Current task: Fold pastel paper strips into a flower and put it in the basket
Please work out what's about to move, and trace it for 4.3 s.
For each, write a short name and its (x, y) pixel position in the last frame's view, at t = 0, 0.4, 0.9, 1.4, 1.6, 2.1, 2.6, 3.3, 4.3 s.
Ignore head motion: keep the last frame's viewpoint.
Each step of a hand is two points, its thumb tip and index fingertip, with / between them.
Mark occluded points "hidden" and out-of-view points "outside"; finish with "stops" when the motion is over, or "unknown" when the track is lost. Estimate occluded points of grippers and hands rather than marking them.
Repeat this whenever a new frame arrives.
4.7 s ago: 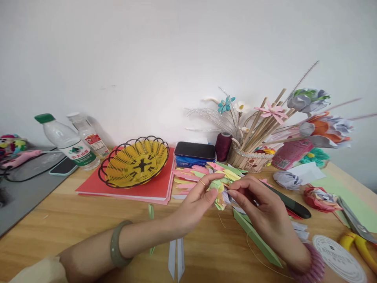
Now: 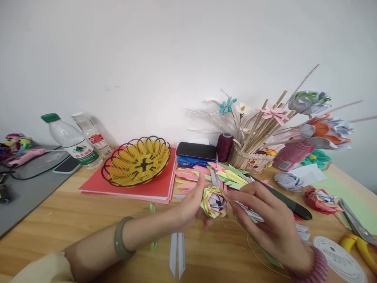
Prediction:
left hand: (203, 171)/(223, 205) (206, 171)/(231, 195) (211, 179)/(229, 186) (207, 180)/(227, 186) (207, 180)/(225, 185) (209, 181)/(227, 185) (208, 180)/(228, 186) (210, 183)/(230, 189) (203, 174)/(221, 192)
right hand: (236, 203)/(226, 196) (228, 204)/(222, 199) (231, 203)/(225, 199) (230, 205)/(223, 201) (230, 204)/(222, 201) (227, 200)/(222, 202) (233, 208)/(221, 198) (229, 203)/(226, 201) (234, 204)/(225, 198)

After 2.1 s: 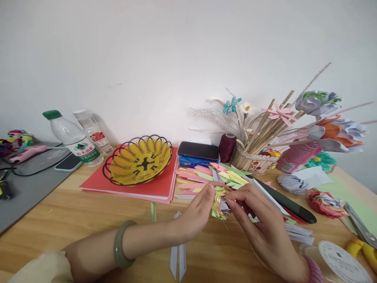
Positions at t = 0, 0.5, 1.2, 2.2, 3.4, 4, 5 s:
left hand: (212, 182)/(230, 186) (212, 181)/(231, 187) (213, 184)/(233, 190) (206, 174)/(224, 194) (215, 181)/(229, 191) (213, 182)/(228, 192) (214, 182)/(227, 196)
right hand: (231, 202)/(226, 204) (236, 210)/(225, 200) (233, 205)/(230, 202) (238, 206)/(229, 200) (233, 208)/(228, 204) (235, 206)/(227, 209) (236, 209)/(227, 199)

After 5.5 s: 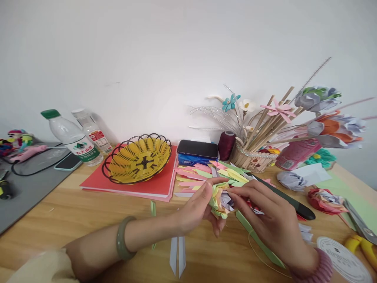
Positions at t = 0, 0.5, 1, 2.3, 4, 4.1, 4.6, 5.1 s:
left hand: (208, 180)/(228, 180) (208, 180)/(229, 199) (211, 175)/(230, 195) (210, 175)/(226, 187) unknown
right hand: (235, 196)/(229, 193) (242, 194)/(236, 187) (232, 203)/(227, 200) (233, 202)/(229, 197) (235, 209)/(228, 205) (234, 208)/(226, 200) (231, 197)/(225, 196) (231, 204)/(225, 199)

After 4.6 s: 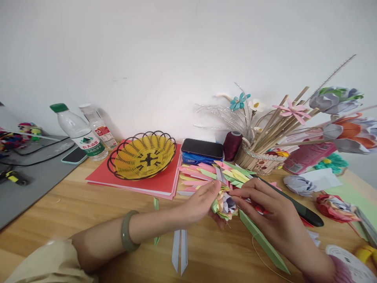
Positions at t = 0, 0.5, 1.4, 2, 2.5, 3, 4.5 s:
yellow-green paper flower with lavender center: (225, 204) (223, 206) (223, 190) (223, 191) (225, 213) (223, 234) (254, 270)
left hand: (222, 180)/(230, 196) (230, 188)/(235, 195) (211, 168)/(235, 178) (208, 166)/(237, 174) (218, 163)/(222, 167) (192, 193)/(198, 191) outside/(247, 237)
right hand: (238, 199)/(231, 197) (237, 206)/(231, 201) (239, 197)/(240, 175) (224, 201)/(224, 176) (231, 224)/(219, 188) (267, 239)/(258, 217) (252, 281)/(267, 243)

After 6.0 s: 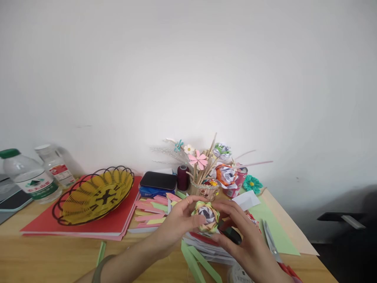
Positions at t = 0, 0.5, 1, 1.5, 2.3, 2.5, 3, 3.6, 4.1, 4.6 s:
yellow-green paper flower with lavender center: (206, 217) (197, 206) (198, 205) (196, 204) (188, 192) (188, 190) (187, 191) (188, 192) (180, 218) (172, 229)
left hand: (208, 216)/(207, 199) (199, 224)/(202, 190) (198, 220)/(204, 187) (199, 218)/(203, 185) (192, 207)/(195, 179) (191, 205)/(192, 178) (191, 205)/(191, 180) (187, 203)/(190, 178) (173, 229)/(181, 203) (172, 214)/(176, 214)
right hand: (216, 229)/(212, 206) (217, 215)/(212, 204) (215, 216)/(206, 211) (206, 208)/(203, 210) (200, 199)/(195, 196) (199, 197)/(196, 194) (199, 201)/(193, 196) (200, 202)/(195, 198) (187, 221)/(186, 205) (177, 229)/(177, 217)

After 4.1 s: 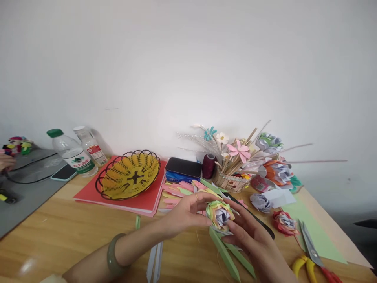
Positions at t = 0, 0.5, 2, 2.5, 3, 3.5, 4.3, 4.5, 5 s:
yellow-green paper flower with lavender center: (220, 215) (209, 222) (210, 226) (210, 225) (211, 229) (212, 227) (210, 225) (210, 224) (212, 228)
left hand: (214, 226)/(220, 199) (208, 209)/(210, 207) (211, 218)/(205, 213) (209, 213)/(211, 207) (214, 222)/(211, 213) (216, 227)/(214, 217) (215, 226)/(211, 215) (216, 226)/(212, 216) (213, 220)/(212, 215)
right hand: (228, 219)/(222, 201) (214, 223)/(210, 210) (217, 216)/(215, 217) (222, 220)/(220, 217) (222, 228)/(218, 227) (219, 220)/(222, 231) (223, 228)/(217, 221) (221, 225)/(218, 220) (220, 221)/(218, 228)

